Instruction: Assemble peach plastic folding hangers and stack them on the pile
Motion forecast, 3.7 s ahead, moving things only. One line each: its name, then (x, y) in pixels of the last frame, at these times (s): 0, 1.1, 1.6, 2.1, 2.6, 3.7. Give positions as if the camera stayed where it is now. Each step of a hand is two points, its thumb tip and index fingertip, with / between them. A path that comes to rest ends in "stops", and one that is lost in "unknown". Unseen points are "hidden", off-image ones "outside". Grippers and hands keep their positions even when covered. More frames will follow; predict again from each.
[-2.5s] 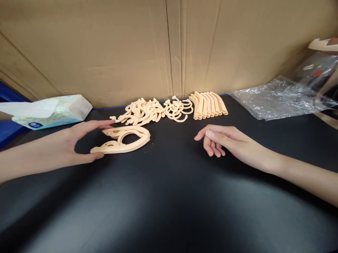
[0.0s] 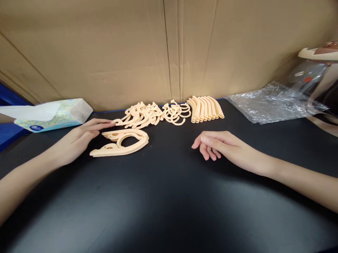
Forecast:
peach S-shaped clip lever: (123, 123) (176, 157) (179, 155) (178, 150) stops
left hand: (99, 127)/(115, 125) (152, 184)/(167, 158) (156, 190)/(171, 162) (154, 184)/(170, 164) (155, 183)/(170, 160) (157, 187)/(171, 167)
right hand: (199, 137)/(195, 151) (191, 154)/(191, 159) (193, 148)/(196, 150) (196, 146)/(197, 149) (196, 148)/(195, 151) (197, 144)/(194, 147)

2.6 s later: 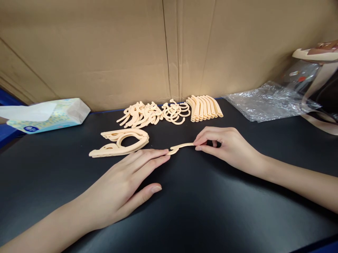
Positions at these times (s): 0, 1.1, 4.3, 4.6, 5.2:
pair of curved peach hanger arms: (217, 106) (217, 106) (224, 106) (223, 103) (217, 109)
right hand: (196, 146)/(196, 149) (198, 142)/(195, 145) (224, 105)/(222, 104) (226, 103)/(223, 102) (219, 108)/(215, 107)

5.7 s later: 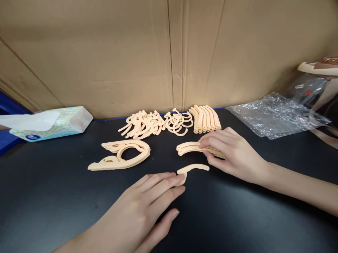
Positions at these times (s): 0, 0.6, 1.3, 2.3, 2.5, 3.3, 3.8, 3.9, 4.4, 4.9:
peach S-shaped clip lever: (186, 170) (177, 158) (177, 167) (178, 155) stops
pair of curved peach hanger arms: (203, 148) (203, 181) (204, 153) (191, 181) (189, 180) (187, 178) stops
left hand: (171, 207)/(189, 190) (157, 189)/(174, 187) (165, 194)/(173, 195) (163, 193)/(182, 181) (162, 192)/(180, 181) (162, 190)/(175, 184) (161, 190)/(177, 182) (161, 191)/(177, 182) (166, 193)/(176, 181) (165, 195)/(176, 179)
right hand: (208, 150)/(202, 152) (209, 182)/(204, 186) (209, 155)/(206, 158) (197, 184)/(197, 188) (198, 184)/(195, 185) (198, 180)/(197, 183) (198, 180)/(196, 182) (198, 180)/(197, 182) (197, 182)/(197, 181) (197, 186)/(196, 181)

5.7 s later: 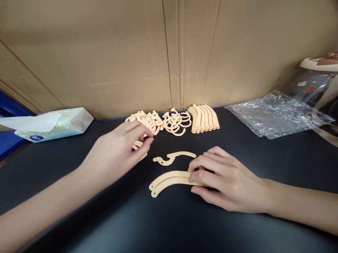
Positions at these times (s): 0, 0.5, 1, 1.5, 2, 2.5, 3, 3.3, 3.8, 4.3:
peach S-shaped clip lever: hidden hidden (149, 127) (183, 140) (200, 149) (198, 142) (186, 159) (187, 163) (191, 166) (181, 152)
left hand: (150, 139)/(148, 141) (151, 132)/(142, 136) (150, 131)/(147, 133) (182, 155)/(175, 159) (191, 157)/(190, 167) (157, 174)/(165, 176) (163, 181)/(181, 171) (166, 185)/(182, 172) (162, 185)/(181, 177) (155, 170)/(168, 164)
right hand: (193, 185)/(195, 184) (194, 185)/(196, 184) (194, 182)/(195, 182) (197, 179)/(183, 166) (201, 168)/(187, 151) (202, 145)/(202, 139) (198, 151)/(193, 153) (199, 154)/(193, 154) (197, 158)/(196, 160) (197, 151)/(196, 150)

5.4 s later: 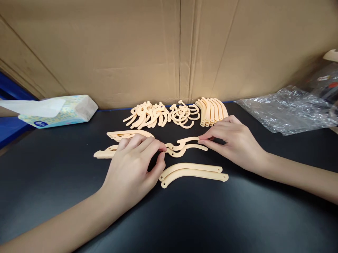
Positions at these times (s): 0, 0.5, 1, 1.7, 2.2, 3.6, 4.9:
peach C-shaped hanger hook: hidden hidden hidden hidden hidden (192, 115) (174, 140)
left hand: (161, 152)/(164, 154) (164, 151)/(169, 144) (165, 151)/(168, 148) (166, 151)/(171, 149) (166, 152)/(170, 150) (162, 151)/(171, 152) (165, 153)/(175, 132)
right hand: (201, 138)/(202, 142) (201, 141)/(202, 144) (198, 150)/(202, 150) (200, 148)/(200, 148) (199, 148)/(200, 148) (193, 111)/(191, 111) (178, 142)/(181, 146)

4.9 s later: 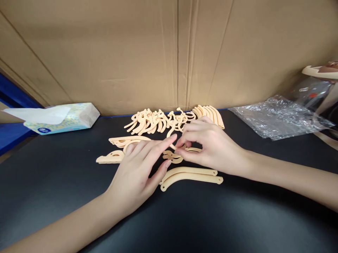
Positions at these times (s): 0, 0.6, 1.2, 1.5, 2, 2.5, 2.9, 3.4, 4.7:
peach C-shaped hanger hook: (174, 145) (170, 147) (169, 152) (172, 156) (169, 155) (180, 138) (192, 135) stops
left hand: (166, 158)/(175, 138) (174, 165)/(171, 156) (172, 162)/(172, 156) (172, 167)/(175, 160) (176, 171)/(174, 157) (164, 157)/(171, 150) (167, 161)/(172, 152) (166, 167)/(172, 170) (174, 183)/(169, 182)
right hand: (178, 148)/(180, 151) (170, 163)/(180, 163) (178, 143)/(174, 144) (176, 149)/(170, 144) (176, 149)/(176, 152) (181, 143)/(184, 143) (194, 144)/(196, 138) (197, 140)/(199, 133) (198, 140)/(194, 142)

